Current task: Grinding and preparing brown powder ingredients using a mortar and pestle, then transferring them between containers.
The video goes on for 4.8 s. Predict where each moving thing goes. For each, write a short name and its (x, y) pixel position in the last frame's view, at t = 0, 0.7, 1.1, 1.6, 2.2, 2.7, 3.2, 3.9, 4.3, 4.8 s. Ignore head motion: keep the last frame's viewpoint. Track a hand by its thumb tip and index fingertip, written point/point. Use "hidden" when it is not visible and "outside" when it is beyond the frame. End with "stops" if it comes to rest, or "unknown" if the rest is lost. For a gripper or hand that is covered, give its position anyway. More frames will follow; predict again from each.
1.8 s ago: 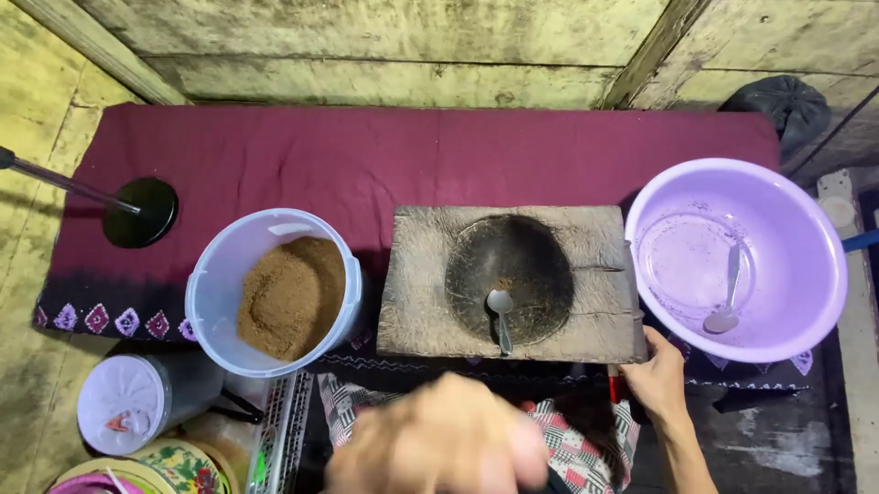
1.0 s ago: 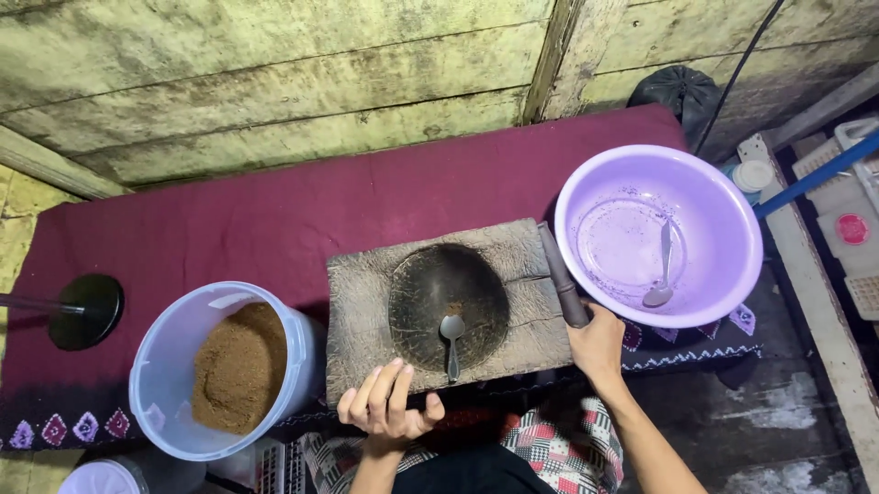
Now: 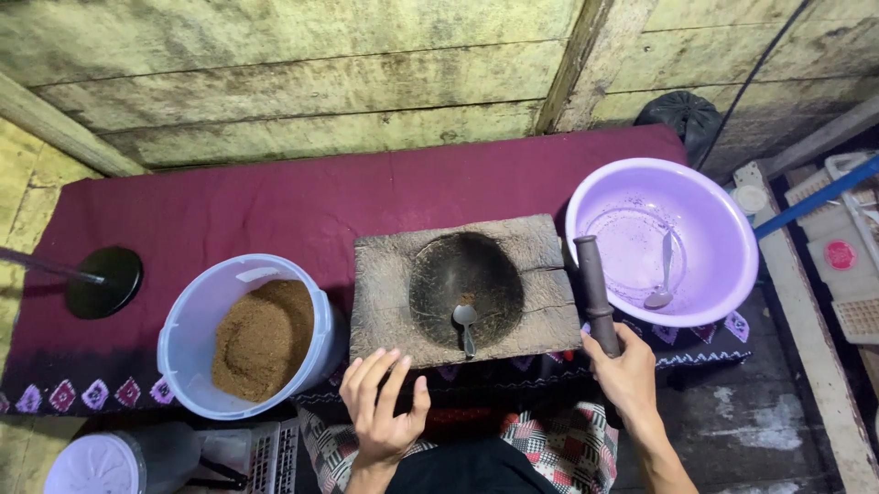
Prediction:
dark pestle: (596, 299) (534, 345) (430, 347) (399, 356) (339, 331) (340, 294) (339, 289) (335, 291) (330, 289) (300, 293)
translucent blue tub of brown powder: (247, 336) (247, 336) (247, 337) (212, 354) (118, 346) (128, 337) (131, 334) (127, 332) (124, 333) (81, 375)
left hand: (419, 377)/(408, 361) (255, 417)/(251, 419) (237, 394)/(206, 393) (204, 428)/(161, 404) (123, 417)/(79, 400) (130, 406)/(90, 392) (132, 402)/(94, 389) (129, 400)/(90, 388) (125, 401)/(85, 384) (84, 459)/(31, 438)
right hand: (584, 335)/(590, 341) (496, 380)/(500, 377) (375, 395)/(385, 399) (340, 405)/(351, 404) (273, 360)/(279, 355) (280, 305)/(299, 311) (287, 298)/(308, 300) (269, 303)/(311, 286) (271, 306)/(308, 284) (234, 351)/(260, 322)

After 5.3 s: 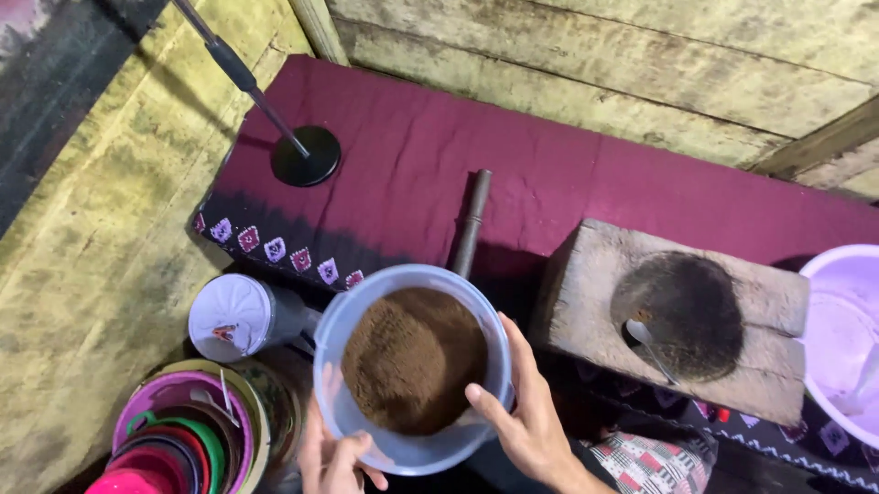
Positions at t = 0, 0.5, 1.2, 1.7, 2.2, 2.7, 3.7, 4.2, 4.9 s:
translucent blue tub of brown powder: (412, 370) (498, 458) outside outside outside outside outside outside outside
purple plastic basin: (843, 340) (843, 340) (843, 340) (843, 340) (841, 334) (857, 306) (876, 243) outside outside
left hand: (363, 438)/(325, 370) outside/(425, 442) outside/(633, 452) outside/(735, 459) outside/(737, 449) outside/(751, 453) outside/(797, 447) outside/(818, 445) outside/(869, 378)
right hand: (472, 389)/(501, 318) outside/(596, 429) outside outside outside outside outside outside outside

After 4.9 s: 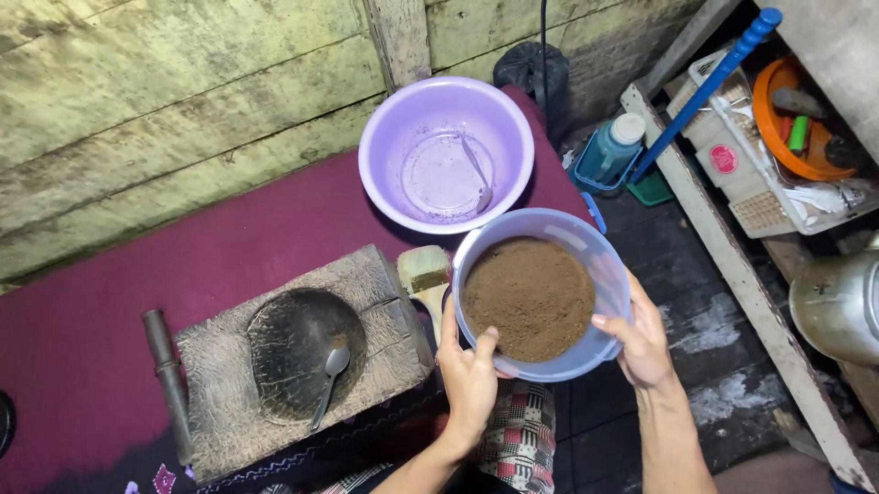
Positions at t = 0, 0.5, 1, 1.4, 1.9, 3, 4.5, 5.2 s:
translucent blue tub of brown powder: (541, 295) (539, 294) (528, 280) (530, 278) (528, 275) (526, 265) stops
brush with red-tipped handle: (429, 288) (429, 288) (429, 288) (429, 288) (429, 288) (435, 296) (370, 236) (371, 230)
left hand: (494, 331)/(453, 288) (496, 342)/(451, 289) (488, 321)/(446, 283) (489, 368)/(490, 355) (500, 392)/(512, 361) (351, 482)/(347, 456) (241, 395)/(213, 372) (252, 346)/(215, 309)
right hand: (594, 317)/(605, 256) (594, 317)/(605, 256) (585, 305)/(595, 246) (639, 300)/(588, 280) (561, 337)/(579, 291) (447, 367)/(451, 327) (384, 305)/(381, 278) (353, 240)/(344, 221)

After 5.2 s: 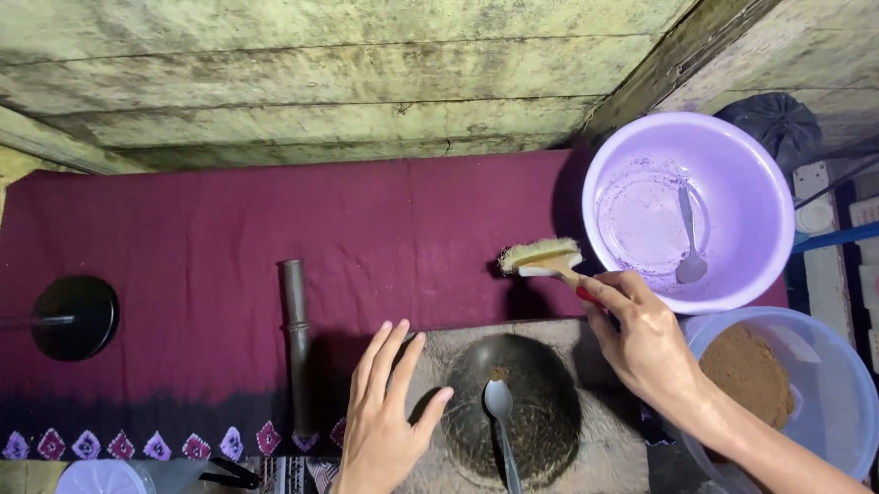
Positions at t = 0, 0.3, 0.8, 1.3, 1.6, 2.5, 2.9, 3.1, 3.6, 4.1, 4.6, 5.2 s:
dark pestle: (298, 346) (298, 346) (298, 346) (298, 346) (293, 344) (307, 337) (316, 331) (311, 339) (320, 461) outside outside outside
left hand: (449, 390)/(421, 335) (446, 387)/(422, 335) (436, 391)/(413, 347) (276, 415)/(267, 410) (293, 420)/(273, 410) (318, 417)/(283, 387) (313, 409)/(294, 379) (312, 418)/(290, 395) outside/(311, 466) outside outside outside
right hand: (590, 308)/(581, 278) (585, 306)/(579, 273) (565, 315)/(572, 277) outside outside (271, 359)/(294, 321) (286, 350)/(310, 311) (282, 364)/(308, 324) outside/(280, 487) outside outside outside

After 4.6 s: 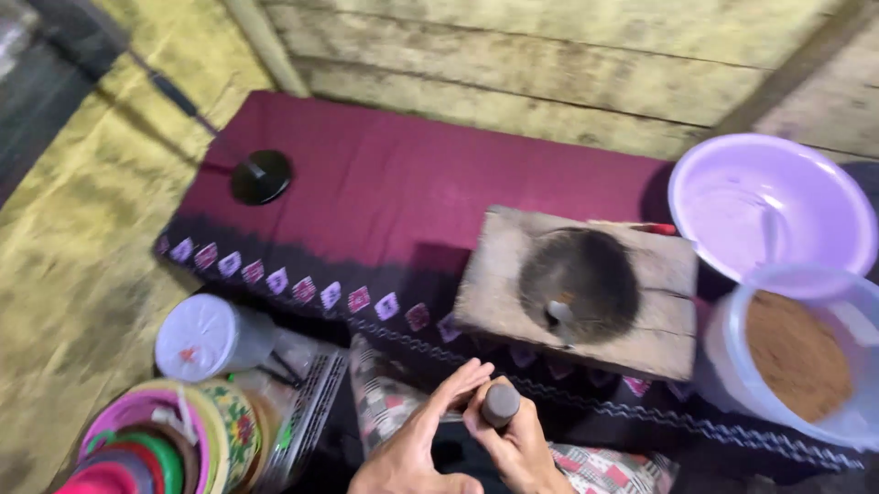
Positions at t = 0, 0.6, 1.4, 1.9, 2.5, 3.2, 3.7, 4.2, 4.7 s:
dark pestle: (497, 406) (611, 491) (569, 467) (540, 412) (517, 260) (503, 262) (520, 276) (532, 286) (530, 286)
metal spoon: (562, 324) (562, 324) (562, 324) (562, 324) (562, 327) (648, 363) (831, 409) (869, 421) (849, 412)
left hand: outside/(475, 362) outside/(658, 485) outside/(633, 453) (636, 417)/(620, 429) (563, 233)/(549, 266) (543, 241)/(533, 266) (562, 253)/(553, 286) (577, 266)/(563, 298) (575, 262)/(565, 296)
right hand: (466, 412)/(472, 417) outside/(578, 467) (610, 465)/(601, 452) (592, 405)/(559, 371) (565, 349)/(561, 334) (676, 340)/(691, 349) outside outside outside/(855, 405)

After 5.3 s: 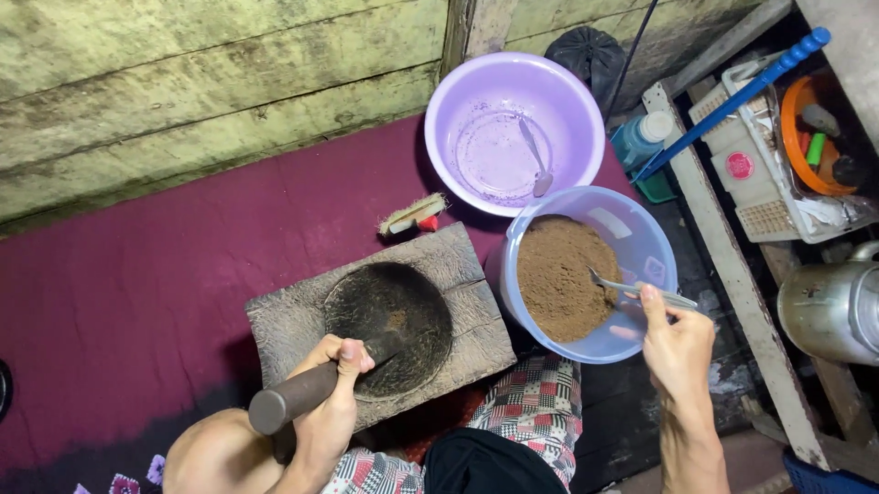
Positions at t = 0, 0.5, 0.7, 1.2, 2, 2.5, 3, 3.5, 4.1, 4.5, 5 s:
dark pestle: (334, 376) (335, 370) (337, 365) (315, 361) (341, 343) (334, 348) (330, 349) (325, 351) (260, 380) (313, 342) (343, 336)
translucent blue tub of brown powder: (589, 274) (564, 271) stops
metal spoon: (636, 290) (608, 284) (605, 284) (600, 277) (572, 288) (575, 291) (606, 283) (561, 268) (408, 316) (458, 310) (496, 308)
left hand: (353, 341)/(365, 372) (351, 337)/(363, 368) (353, 334)/(365, 365) (324, 327)/(334, 353) (360, 312)/(366, 338) (338, 318)/(338, 350) (338, 322)/(343, 352) (335, 318)/(341, 350) (236, 358)/(266, 395) (328, 311)/(340, 338) (367, 298)/(357, 346)
right hand: (644, 286)/(625, 302) (618, 279)/(606, 293) (616, 281)/(607, 276) (619, 272)/(614, 270) (596, 275)/(593, 275) (604, 279)/(601, 277) (638, 268)/(640, 265) (593, 243)/(597, 239) (430, 328)/(424, 325) (486, 333)/(487, 326) (531, 330)/(538, 326)

